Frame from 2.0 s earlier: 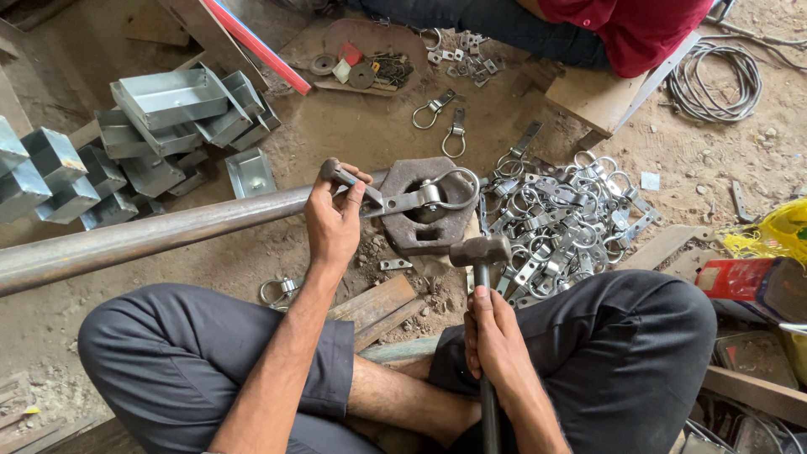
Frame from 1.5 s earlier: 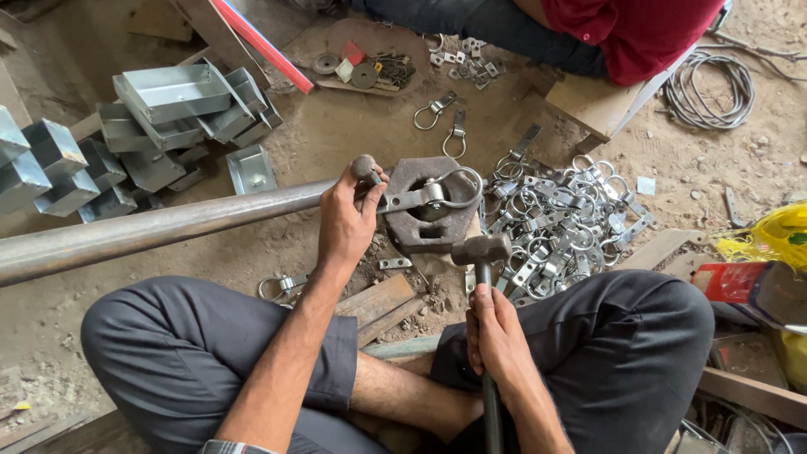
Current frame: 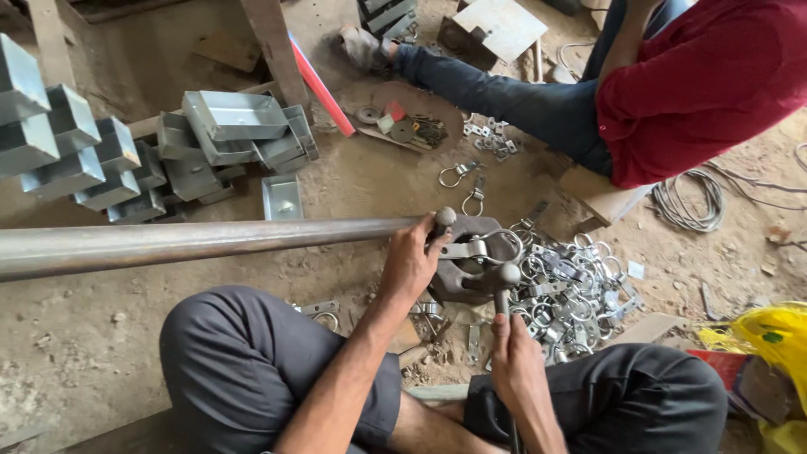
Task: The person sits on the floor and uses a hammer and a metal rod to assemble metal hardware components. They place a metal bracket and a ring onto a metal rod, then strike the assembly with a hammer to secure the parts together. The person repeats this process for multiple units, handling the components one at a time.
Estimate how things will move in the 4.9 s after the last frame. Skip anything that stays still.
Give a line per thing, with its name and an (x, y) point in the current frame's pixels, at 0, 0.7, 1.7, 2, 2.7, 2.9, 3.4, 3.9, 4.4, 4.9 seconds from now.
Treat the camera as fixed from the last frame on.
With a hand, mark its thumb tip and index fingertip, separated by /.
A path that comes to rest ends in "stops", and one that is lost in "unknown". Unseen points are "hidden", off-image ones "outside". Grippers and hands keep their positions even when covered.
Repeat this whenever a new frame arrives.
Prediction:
small steel sledge hammer: (502, 303) (499, 295) (524, 297) (523, 296) (526, 296) (524, 295) (526, 295) (524, 295) (695, 241) (514, 304)
right hand: (502, 317)/(496, 335) (501, 311)/(492, 327) (523, 311)/(521, 325) (521, 312)/(521, 326) (522, 313)/(526, 320) (521, 315)/(525, 319) (521, 313)/(524, 319) (522, 311)/(524, 322) (620, 267)/(589, 275) (523, 319)/(508, 346)

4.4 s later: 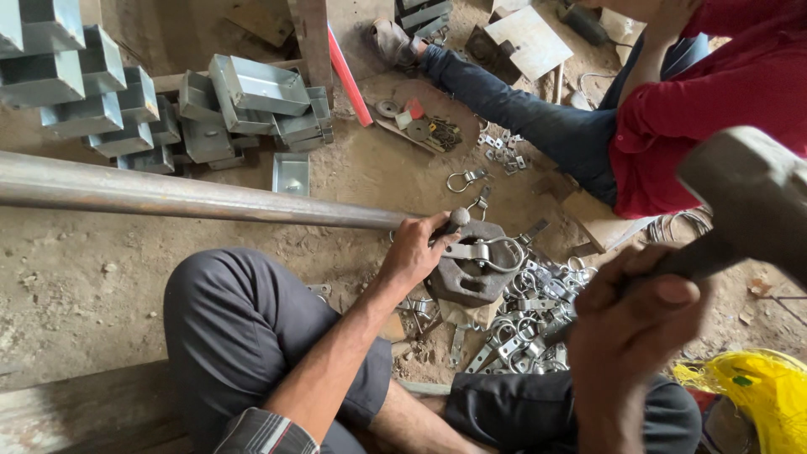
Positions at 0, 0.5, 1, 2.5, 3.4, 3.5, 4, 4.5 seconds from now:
small steel sledge hammer: (700, 256) (509, 307) (511, 319) (510, 317) (504, 277) (522, 283) (491, 249) (575, 428)
steel chisel with mushroomed head: (449, 227) (442, 221) (422, 218) (433, 223) (448, 239) (449, 234) (442, 230) (432, 216)
left hand: (453, 234)/(455, 223) (450, 228)/(449, 214) (432, 225)/(430, 216) (443, 230)/(438, 223) (461, 243)/(458, 225) (461, 242)/(459, 227) (458, 235)/(456, 228) (443, 211)/(439, 202)
right hand: (627, 272)/(595, 279) (515, 322)/(497, 346) (518, 328)/(497, 348) (516, 327)/(494, 349) (499, 297)/(497, 301) (521, 303)/(510, 314) (492, 263)/(490, 268) (567, 445)/outside

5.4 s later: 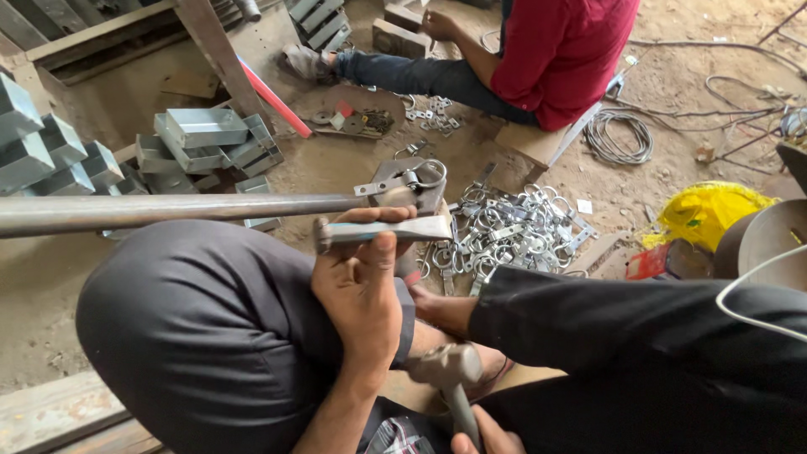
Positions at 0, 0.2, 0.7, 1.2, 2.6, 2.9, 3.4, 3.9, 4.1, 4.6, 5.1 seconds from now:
small steel sledge hammer: (459, 404) (440, 426) (450, 373) (497, 366) (460, 284) (477, 302) (485, 305) (474, 286) (469, 279) stops
steel chisel with mushroomed head: (382, 231) (379, 232) (387, 259) (408, 370) (333, 173) (334, 178) (336, 187) (336, 182) (339, 184) (341, 188) (338, 194)
left hand: (388, 234)/(379, 214) (383, 234)/(377, 217) (396, 287)/(395, 241) (401, 367)/(419, 348) (339, 156)/(340, 164) (330, 163)/(339, 171) (336, 174)/(338, 177) (343, 181)/(341, 177) (347, 182)/(345, 178) (349, 186)/(347, 182) (345, 193)/(342, 185)
right hand: (459, 438)/(464, 408) (444, 453)/(453, 426) (445, 408)/(454, 382) (493, 398)/(488, 397) (462, 304)/(468, 289) (465, 316)/(469, 307) (474, 308)/(470, 309) (470, 298)/(467, 317) (465, 290)/(462, 311) (466, 283)/(460, 302) (461, 284)/(453, 300)

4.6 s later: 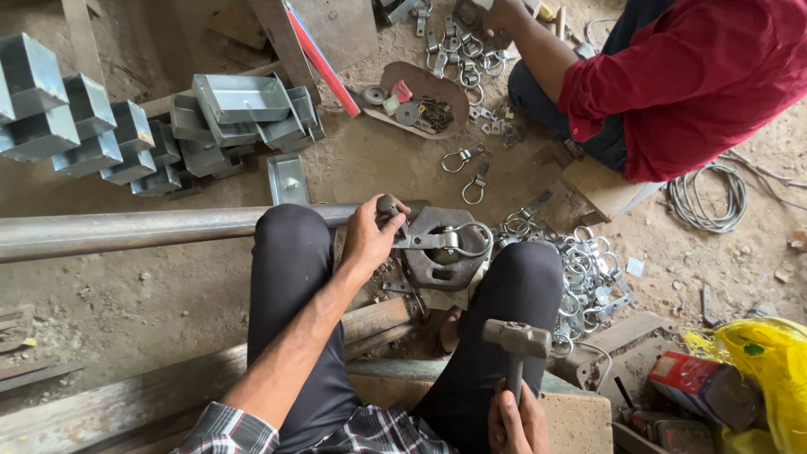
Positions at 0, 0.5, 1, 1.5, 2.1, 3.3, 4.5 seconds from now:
small steel sledge hammer: (514, 371) (509, 369) (509, 369) (505, 370) (500, 355) (506, 285) (484, 213)
steel chisel with mushroomed head: (395, 217) (390, 225) (393, 223) (401, 221) (411, 218) (374, 202) (382, 277)
left hand: (405, 217)/(404, 211) (398, 226)/(397, 215) (402, 225)/(401, 214) (412, 224)/(410, 218) (425, 226)/(418, 206) (386, 198)/(386, 196) (420, 271)/(413, 268)
right hand: (507, 387)/(493, 393) (501, 386)/(486, 389) (504, 389)/(488, 397) (501, 387)/(488, 399) (499, 371)/(482, 381) (507, 302)/(489, 321) (454, 235)/(478, 229)

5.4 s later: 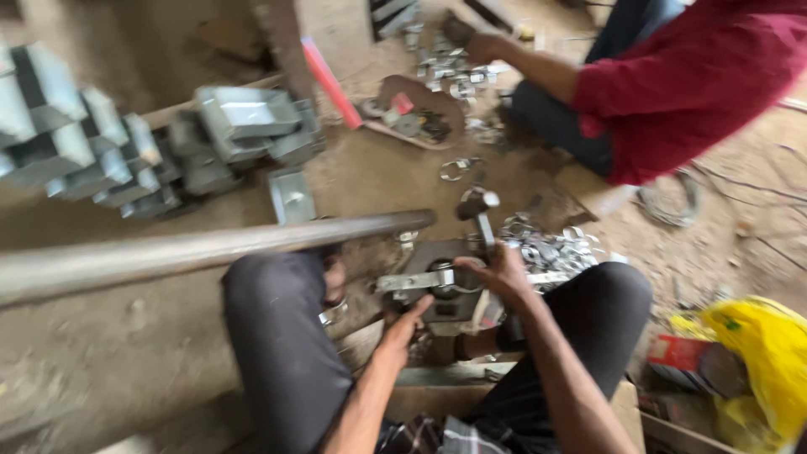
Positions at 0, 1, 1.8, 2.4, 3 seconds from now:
small steel sledge hammer: (485, 232) (498, 236) (507, 224) (498, 223) (517, 222)
steel chisel with mushroomed head: hidden (413, 299) (416, 276) (415, 291) (408, 336)
metal strap bracket with ring: (441, 279) (459, 271) (466, 240) (455, 245) (452, 251)
hexagonal iron anvil block: (440, 284) (458, 275) (462, 252) (454, 258) (452, 261)
left hand: (429, 300)/(424, 296) (448, 292)/(426, 289) (452, 271)/(434, 259) (448, 279)/(430, 279) (410, 317)/(409, 314)
right hand: (457, 263)/(477, 257) (476, 251)/(504, 243) (485, 220)/(491, 228) (476, 228)/(491, 230) (484, 243)/(499, 231)

